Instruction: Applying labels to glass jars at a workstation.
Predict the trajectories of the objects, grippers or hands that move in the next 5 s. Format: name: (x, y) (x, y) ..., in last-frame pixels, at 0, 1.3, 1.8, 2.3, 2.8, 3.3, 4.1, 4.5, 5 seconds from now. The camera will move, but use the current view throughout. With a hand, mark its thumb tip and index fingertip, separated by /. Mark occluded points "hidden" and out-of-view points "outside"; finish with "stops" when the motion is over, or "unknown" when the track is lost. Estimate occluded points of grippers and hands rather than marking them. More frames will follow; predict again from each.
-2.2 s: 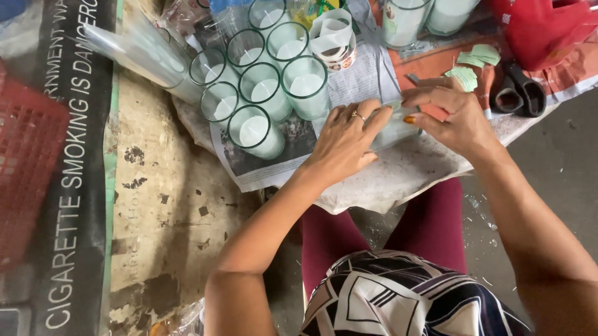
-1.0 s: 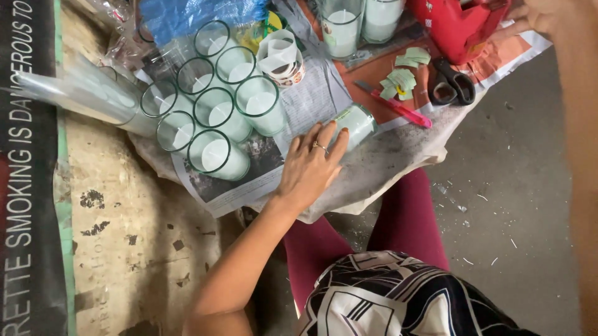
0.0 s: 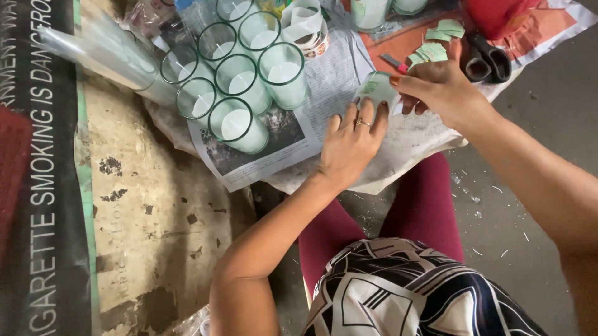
glass jar with white candle: (377, 96) (373, 70) (367, 83) (367, 83) (367, 83) (367, 83) (361, 84) (362, 85) (366, 87)
left hand: (369, 114)/(382, 105) (381, 97)/(350, 51) (344, 147)/(308, 104) (313, 168)/(287, 136) (324, 168)/(301, 137) (335, 154)/(321, 120) (387, 102)/(336, 44) (381, 105)/(335, 47) (379, 104)/(313, 45)
right hand: (392, 80)/(403, 95) (389, 89)/(387, 65) outside outside (518, 26)/(526, 22) (484, 38)/(489, 37) (390, 80)/(376, 75) (368, 90)/(367, 59) (343, 68)/(344, 73)

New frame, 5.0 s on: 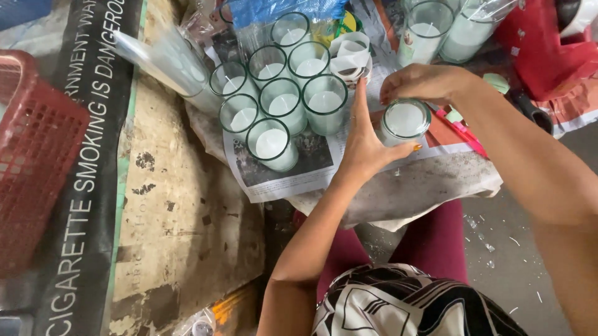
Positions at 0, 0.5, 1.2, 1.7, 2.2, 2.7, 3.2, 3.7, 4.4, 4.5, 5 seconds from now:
glass jar with white candle: (404, 125) (430, 142) (410, 133) (411, 133) outside outside hidden hidden hidden hidden hidden
glass jar with white candle: (325, 105) (325, 105) (325, 105) (325, 105) (325, 105) (325, 105) (326, 106) (327, 107) (368, 136) (368, 137) (388, 138)
left hand: (416, 146)/(360, 80) (391, 124)/(414, 101) (381, 122)/(381, 130) (421, 163)/(374, 92) outside (388, 14)/outside (365, 2)/outside (310, 175)/(314, 156) (379, 170)/(334, 128) (387, 164)/(339, 120) (387, 160)/(378, 116)
right hand: (383, 102)/(382, 106) (427, 126)/(411, 96) (425, 144)/(436, 120) (454, 152)/(459, 129) (451, 153)/(448, 142) (454, 150)/(450, 142) (456, 144)/(453, 135) (348, 116)/(345, 103) (474, 122)/(461, 116) (461, 113)/(453, 112) (396, 125)/(396, 109)

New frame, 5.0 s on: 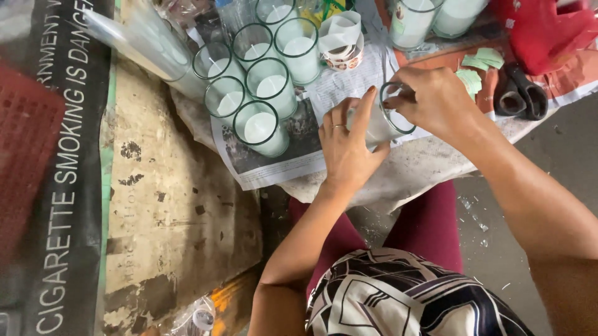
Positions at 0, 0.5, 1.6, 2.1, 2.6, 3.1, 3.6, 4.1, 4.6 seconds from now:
glass jar with white candle: (383, 115) (386, 122) (386, 131) (366, 114) (377, 109) stops
small green paper label: hidden hidden hidden hidden hidden (483, 86) (472, 92) (431, 126) (415, 162)
left hand: (382, 138)/(373, 91) (379, 144)/(383, 99) (373, 151)/(384, 107) (375, 147)/(357, 89) (364, 152)/(343, 93) (385, 168)/(397, 161) (429, 155)/(435, 132) (418, 142)/(417, 128) (394, 160)/(388, 156)
right hand: (391, 102)/(391, 85) (396, 103)/(394, 91) (397, 114)/(393, 107) (449, 119)/(431, 117) (469, 89)/(479, 95) (475, 95)/(477, 95) (469, 95)/(476, 83) (417, 141)/(441, 108) (429, 158)/(430, 156)

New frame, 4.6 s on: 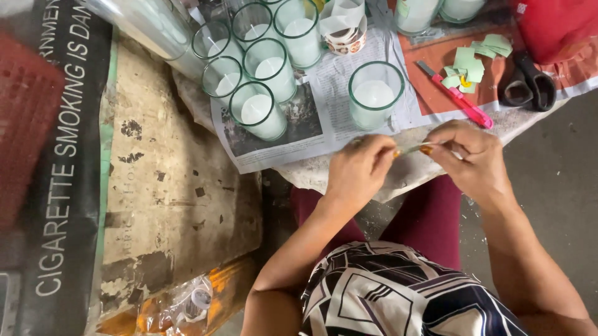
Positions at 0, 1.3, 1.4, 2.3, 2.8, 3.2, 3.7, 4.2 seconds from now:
glass jar with white candle: (375, 94) (390, 83) (387, 84) (370, 90) (381, 94) (369, 98) (387, 107) (385, 108)
small green paper label: (412, 149) (399, 98) (394, 97) (372, 108) (371, 109) (363, 110) (373, 115) (387, 121)
left hand: (390, 146)/(385, 142) (393, 109)/(378, 62) (388, 108)/(375, 67) (375, 116)/(352, 74) (375, 116)/(379, 83) (366, 118)/(372, 82) (373, 122)/(390, 94) (386, 127)/(376, 92)
right hand: (428, 146)/(428, 144) (410, 102)/(415, 103) (424, 100)/(423, 94) unknown

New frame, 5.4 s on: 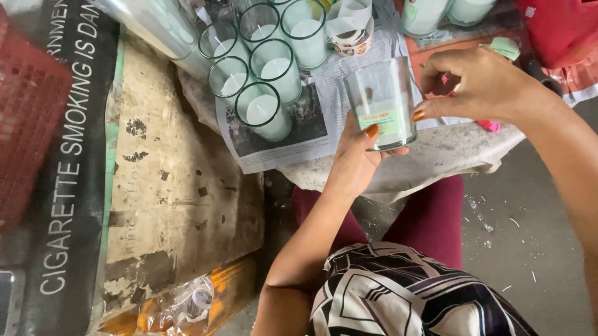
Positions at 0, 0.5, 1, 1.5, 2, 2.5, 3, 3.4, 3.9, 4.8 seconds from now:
glass jar with white candle: (381, 105) (401, 109) (403, 107) (446, 98) (444, 124) (439, 135) (432, 98) (402, 98) stops
roll of round stickers: (350, 28) (350, 28) (350, 28) (350, 28) (350, 28) (350, 28) (350, 28) (350, 28) (360, 13) (358, 11)
small green paper label: (378, 122) (400, 127) (402, 124) (435, 116) (441, 137) (444, 145) hidden hidden hidden hidden
left hand: (379, 128)/(373, 99) (399, 132)/(385, 89) (401, 129)/(386, 86) (421, 113)/(426, 72) (424, 131)/(431, 88) (420, 141)/(430, 101) (422, 141)/(401, 79) (359, 71)/(371, 45) (369, 47)/(379, 27) (371, 40)/(378, 22)
right hand: (422, 113)/(437, 93) outside outside outside (459, 125)/(448, 125) (438, 133)/(435, 130) (422, 101)/(416, 51) (415, 66)/(402, 40) (398, 42)/(390, 45) (397, 40)/(387, 44)

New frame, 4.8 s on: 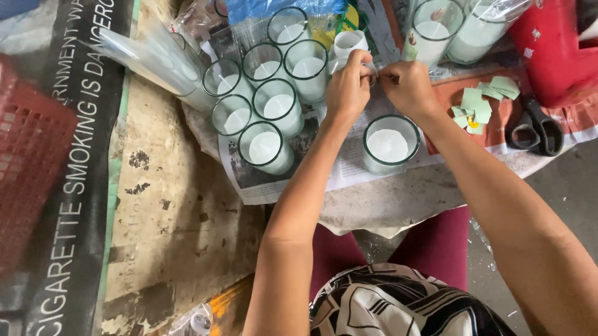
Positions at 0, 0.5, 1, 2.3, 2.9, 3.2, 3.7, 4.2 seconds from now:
glass jar with white candle: (390, 144) (390, 144) (390, 144) (391, 151) (384, 151) (381, 150) (400, 120) (402, 120)
roll of round stickers: (349, 52) (353, 56) (349, 67) stops
round picture sticker: hidden (412, 63) (407, 80) (403, 150) (391, 149) (393, 153) (411, 144) (413, 146)
left hand: (362, 78)/(368, 63) (362, 76)/(370, 67) (379, 83)/(392, 91) (363, 123)/(390, 124) (360, 127)/(384, 119) (362, 132)/(382, 115) (279, 127)/(279, 115) (300, 62)/(279, 39)
right hand: (387, 79)/(378, 82) (422, 70)/(416, 74) (422, 79)/(417, 91) (417, 148)/(418, 157) (400, 149)/(403, 153) (392, 154)/(401, 125) (384, 141)/(420, 89) (383, 144)/(424, 88)

